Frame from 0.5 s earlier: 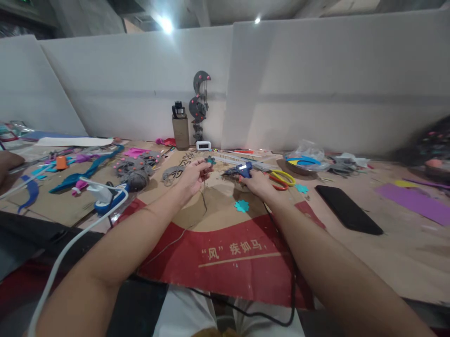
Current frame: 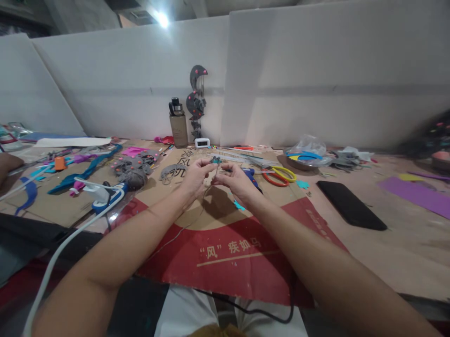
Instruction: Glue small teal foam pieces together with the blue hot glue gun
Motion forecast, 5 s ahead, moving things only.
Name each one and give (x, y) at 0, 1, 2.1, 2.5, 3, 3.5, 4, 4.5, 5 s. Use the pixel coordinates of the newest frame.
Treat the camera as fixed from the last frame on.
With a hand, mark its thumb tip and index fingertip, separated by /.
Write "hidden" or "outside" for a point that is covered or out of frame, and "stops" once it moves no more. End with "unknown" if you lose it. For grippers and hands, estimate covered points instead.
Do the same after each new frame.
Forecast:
small teal and gray foam star on a string: (217, 161) (218, 165) (221, 167) stops
left hand: (218, 166)/(210, 166) (220, 168)/(212, 168) (226, 172)/(225, 169) (228, 173)/(226, 174) (226, 172)/(224, 175) (225, 172)/(221, 173) (225, 171)/(221, 172) (225, 173)/(222, 174) (224, 172)/(219, 170)
right hand: (216, 175)/(223, 167) (226, 173)/(228, 170) (228, 165)/(226, 176) (228, 165)/(225, 178) (226, 166)/(226, 178) (226, 169)/(226, 171) stops

